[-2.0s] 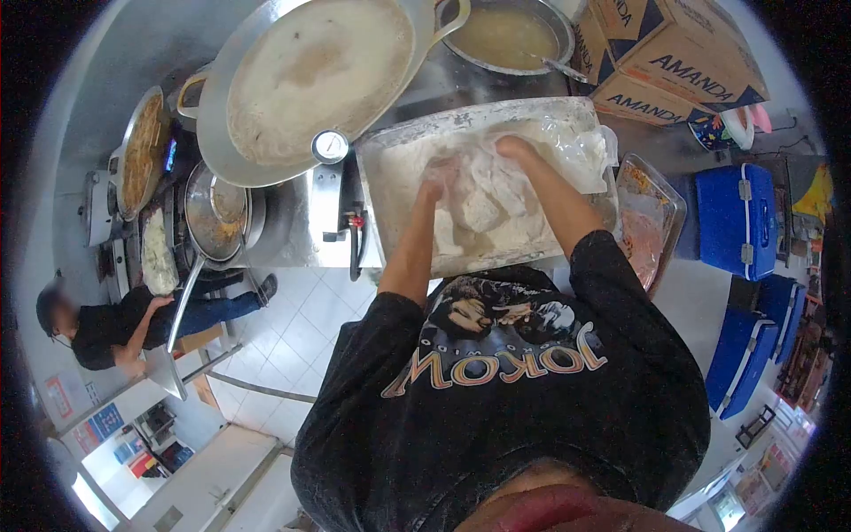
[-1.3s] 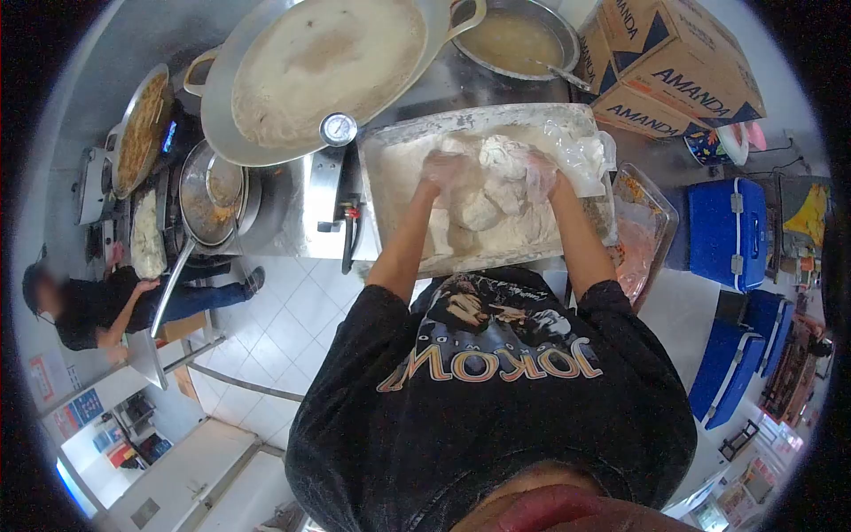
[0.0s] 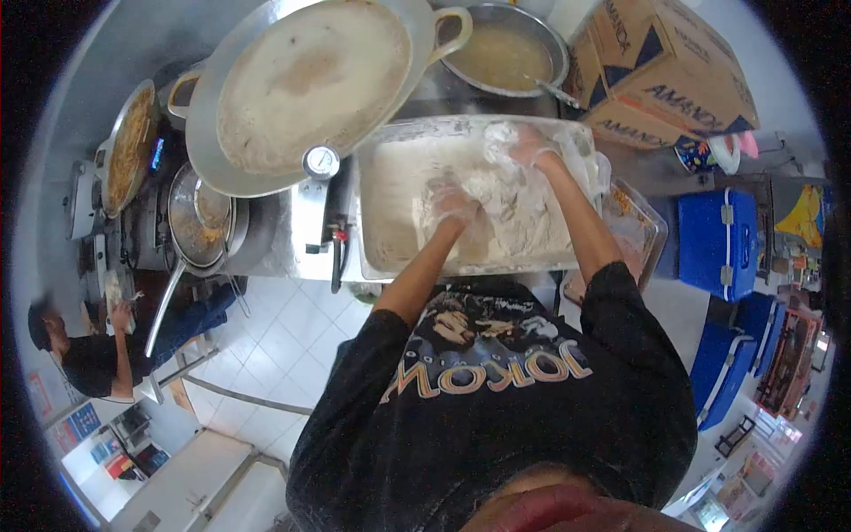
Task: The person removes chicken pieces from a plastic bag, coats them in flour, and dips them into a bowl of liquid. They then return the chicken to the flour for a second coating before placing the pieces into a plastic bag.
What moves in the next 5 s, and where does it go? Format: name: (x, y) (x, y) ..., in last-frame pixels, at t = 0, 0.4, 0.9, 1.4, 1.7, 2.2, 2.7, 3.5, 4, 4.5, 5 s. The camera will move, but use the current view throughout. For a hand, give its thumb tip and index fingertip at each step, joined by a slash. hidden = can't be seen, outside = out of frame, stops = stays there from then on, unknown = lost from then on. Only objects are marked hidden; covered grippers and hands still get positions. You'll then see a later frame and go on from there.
floured chicken piece: (501, 142) (529, 54) (507, 38) (499, 46) stops
floured chicken piece: (497, 199) (497, 199) (497, 199) (498, 183) (500, 203) (489, 193) (484, 143) (477, 147) (472, 151) (478, 167) (509, 157)
left hand: (476, 208)/(451, 186) (486, 157)/(455, 135) (477, 177)/(454, 156) (467, 228)/(460, 215) (466, 218)/(466, 209) (462, 207)/(467, 192) (448, 176)/(444, 155) (433, 159)/(419, 147) (445, 154)/(453, 151) (460, 156)/(482, 153) (457, 161)/(450, 163)
right hand: (507, 150)/(517, 132) (529, 42)/(529, 40) (502, 43)/(505, 36) (496, 174)/(505, 161) (508, 211)/(507, 194) (514, 189)/(503, 174) (505, 160)/(505, 141) (490, 142)/(494, 138) (480, 149)/(483, 139) (486, 170)/(477, 156) (517, 161)/(530, 153)

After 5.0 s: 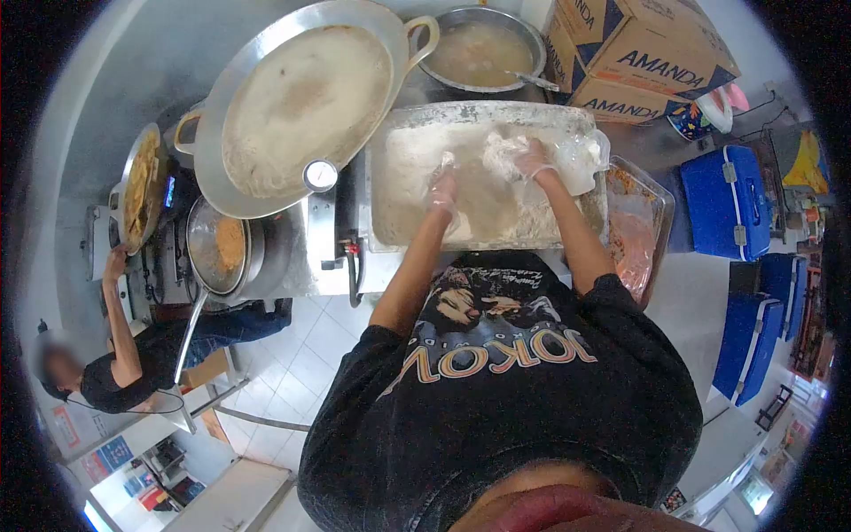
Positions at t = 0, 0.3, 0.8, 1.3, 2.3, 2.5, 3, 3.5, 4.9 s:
floured chicken piece: (504, 153) (512, 145) (478, 50) (461, 64) (461, 64) (461, 64) (461, 64) (461, 64) hidden
floured chicken piece: hidden hidden hidden (478, 170) (483, 166) (493, 166) (514, 143) (512, 142) (475, 64)
left hand: (452, 162)/(447, 167) (471, 181)/(461, 169) (483, 181)/(459, 152) (453, 219)/(449, 203) (463, 165)/(478, 161) (472, 166)/(478, 163) (466, 182)/(466, 179) (467, 173)/(469, 172) (450, 181)/(443, 176)
right hand: (513, 155)/(525, 146) (518, 142)/(526, 129) (484, 45)/(489, 38) (494, 175)/(495, 159) (490, 169)/(482, 158) (495, 171)/(483, 161) (507, 161)/(521, 143) (510, 154)/(517, 132) (523, 195)/(528, 186)

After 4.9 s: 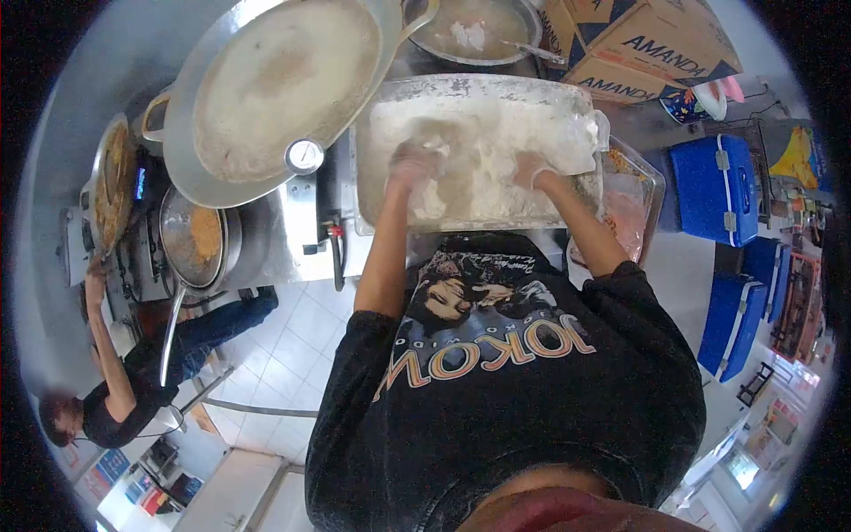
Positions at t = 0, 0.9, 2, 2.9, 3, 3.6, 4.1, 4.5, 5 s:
floured chicken piece: hidden (503, 131) (474, 26) stops
floured chicken piece: hidden hidden hidden (499, 139) (501, 150) (507, 137) (508, 132) (510, 127) (511, 120)
left hand: (441, 157)/(433, 152) (464, 139)/(452, 133) (486, 119)/(470, 107) (441, 156)/(444, 150) (433, 158)/(437, 149) (448, 158)/(440, 152) (485, 137)/(475, 131) (489, 127)/(481, 122) (457, 120)/(450, 116)
right hand: (516, 173)/(521, 163) (491, 140)/(493, 120) (499, 126)/(500, 120) (507, 141)/(496, 132) (502, 157)/(493, 142) (505, 142)/(510, 131) (491, 135)/(494, 120) (498, 127)/(500, 122) (522, 120)/(520, 107)

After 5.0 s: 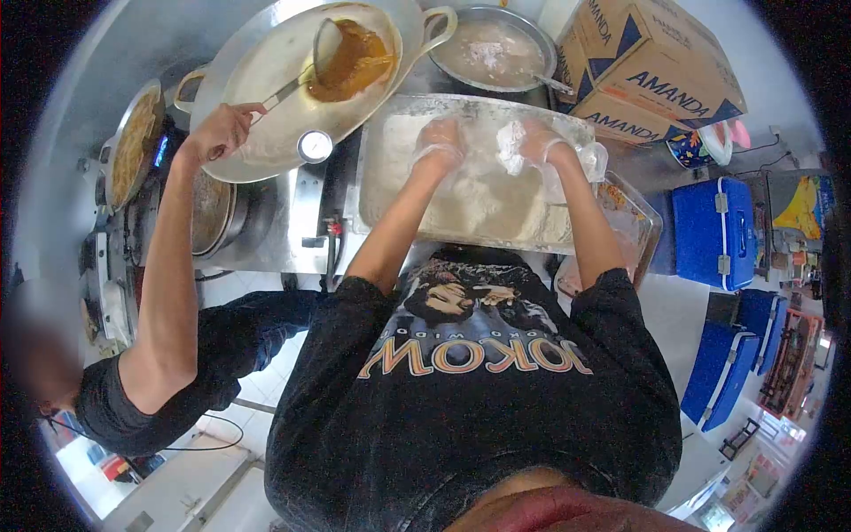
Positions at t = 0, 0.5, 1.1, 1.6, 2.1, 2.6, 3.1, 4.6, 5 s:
metal strainer ladle: (547, 81) hidden hidden (528, 70) (516, 62) (511, 69) (506, 65) (500, 52) (505, 47)
floured chicken piece: (512, 144) (528, 105) (514, 67) (502, 42) (502, 42) hidden hidden hidden hidden
floured chicken piece: hidden (485, 106) (489, 56) (485, 56) (485, 56) hidden hidden hidden hidden
left hand: (461, 137)/(455, 132) (488, 103)/(479, 101) (506, 67)/(500, 65) (451, 190)/(438, 182) (440, 204)/(425, 194) (443, 200)/(430, 196) (445, 200)/(430, 197) (441, 202)/(429, 199) (439, 206)/(422, 201)
right hand: (522, 145)/(522, 132) (530, 108)/(526, 93) (526, 57)/(528, 49) (531, 75)/(534, 72) (510, 65)/(519, 48) (547, 86)/(545, 85) (526, 83)/(529, 82) (532, 59)/(540, 57) (530, 52)/(533, 48)

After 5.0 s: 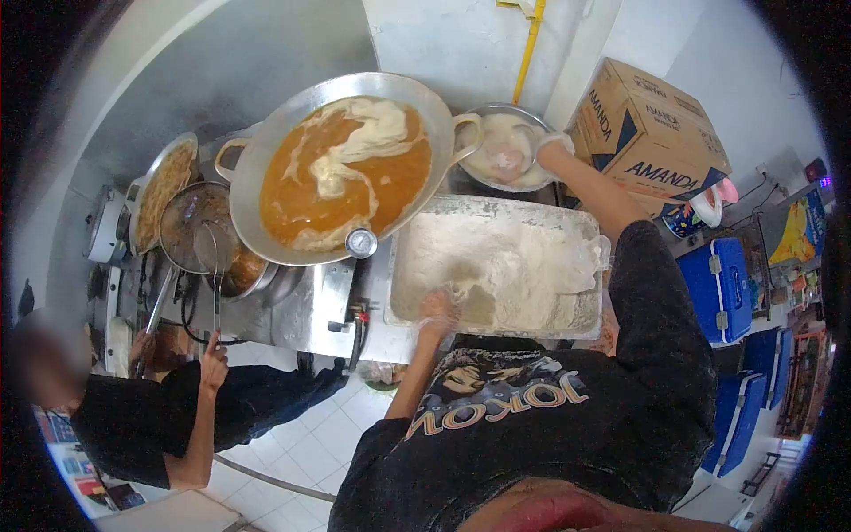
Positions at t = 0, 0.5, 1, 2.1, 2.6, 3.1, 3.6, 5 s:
metal strainer ladle: (521, 150) (520, 165) hidden hidden hidden (518, 162) (507, 159) (525, 167)
bunch of wet chicken pieces: hidden hidden hidden hidden hidden (494, 142) (489, 142) (509, 154)
left hand: (462, 300)/(446, 296) (459, 301)/(447, 294) (502, 277)/(497, 264) (614, 238)/(603, 222) (632, 234)/(619, 218) (460, 310)/(443, 302) (470, 312)/(450, 305) (471, 307)/(456, 305)
right hand: (542, 153)/(544, 148) (544, 182)/(545, 180) (541, 181)/(544, 178) (361, 302)/(354, 294) (445, 232)/(438, 224) (538, 180)/(538, 178) (536, 181)/(538, 180) (559, 189)/(564, 189)

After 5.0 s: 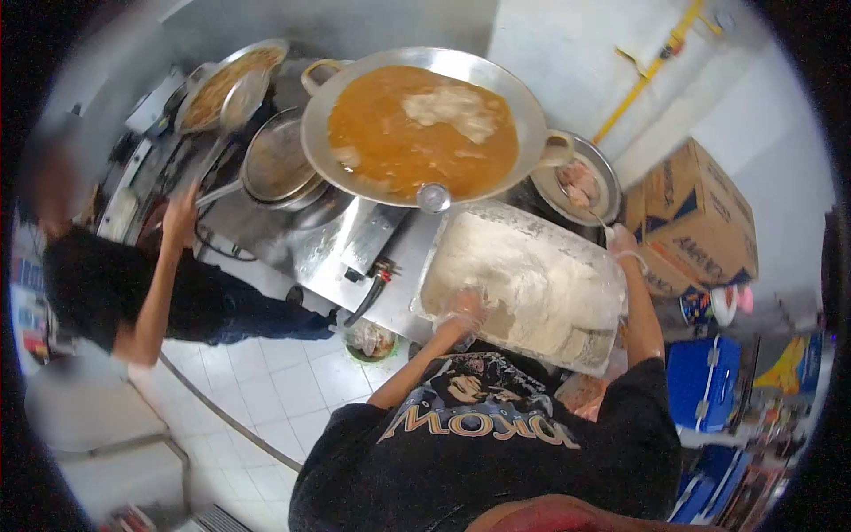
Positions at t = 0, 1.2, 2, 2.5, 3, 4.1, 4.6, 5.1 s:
metal strainer ladle: (588, 201) (587, 192) (590, 185) (582, 221) (557, 268) (589, 192) (581, 200) (572, 195)
bunch of wet chicken pieces: (578, 184) (579, 177) (584, 171) (574, 207) (509, 296) (511, 303) stops
left hand: (498, 306)/(482, 299) (489, 304)/(480, 298) (489, 311)/(482, 302) (495, 299)/(480, 285) (506, 293)/(486, 272) (497, 316)/(487, 298) (501, 315)/(492, 292) (492, 327)/(482, 306)
right hand: (610, 233)/(614, 235) (606, 221)/(610, 223) (609, 224)/(614, 225) (615, 302)/(623, 284) (592, 339)/(601, 318) (614, 193)/(618, 194) (601, 222)/(601, 226) (576, 216)/(578, 216)

